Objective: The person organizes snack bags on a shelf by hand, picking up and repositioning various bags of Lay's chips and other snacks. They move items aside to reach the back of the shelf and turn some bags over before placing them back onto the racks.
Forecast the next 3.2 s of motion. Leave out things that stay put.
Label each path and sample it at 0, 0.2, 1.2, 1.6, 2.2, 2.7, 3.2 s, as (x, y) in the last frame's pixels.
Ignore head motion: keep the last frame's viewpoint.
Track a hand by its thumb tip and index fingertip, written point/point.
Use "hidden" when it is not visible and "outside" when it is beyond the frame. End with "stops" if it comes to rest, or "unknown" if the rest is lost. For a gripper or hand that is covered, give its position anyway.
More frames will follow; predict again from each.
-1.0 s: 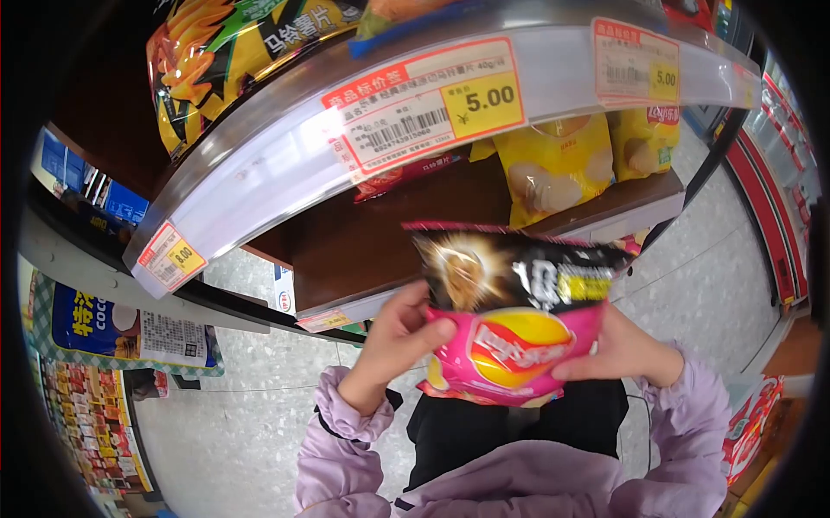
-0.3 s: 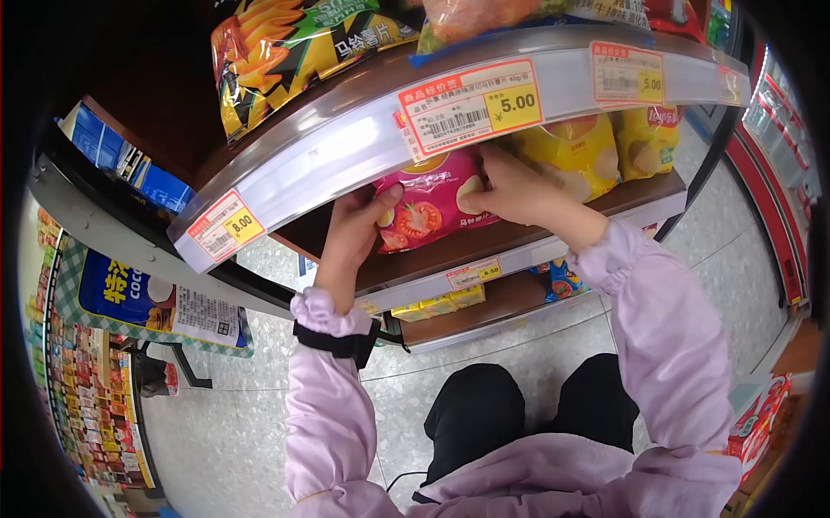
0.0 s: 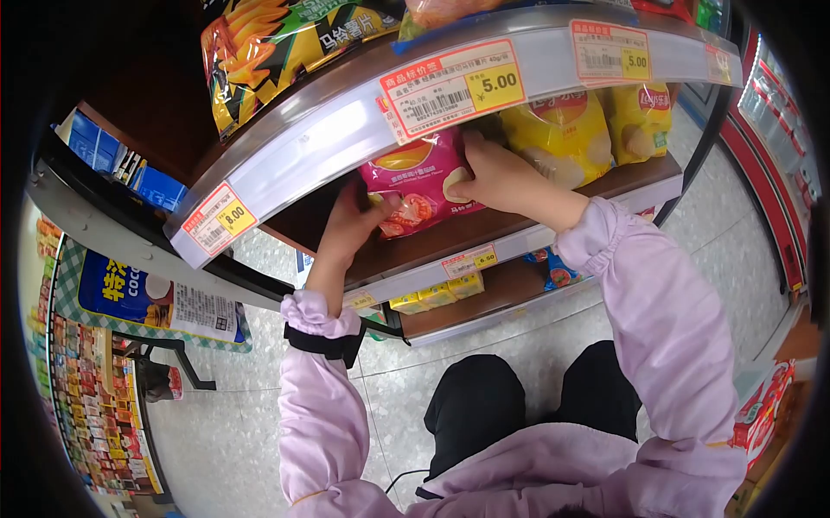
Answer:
pink Lay's chip bag: (415, 175) (412, 174) (435, 161) stops
blue Lay's chip bag: (558, 267) (558, 267) (558, 267) (580, 253) (579, 252) (609, 292) (344, 274)
left hand: (396, 198)/(377, 177) (404, 219)/(389, 199) (486, 333)/(490, 318) (555, 271)/(546, 253) (566, 279)/(555, 260) (568, 339)/(568, 303) (363, 287)/(362, 264)
right hand: (452, 191)/(463, 149) (464, 205)/(472, 167) (566, 316)/(556, 302) (589, 277)/(596, 251) (583, 278)/(589, 254) (612, 338)/(603, 305) (445, 332)/(440, 271)

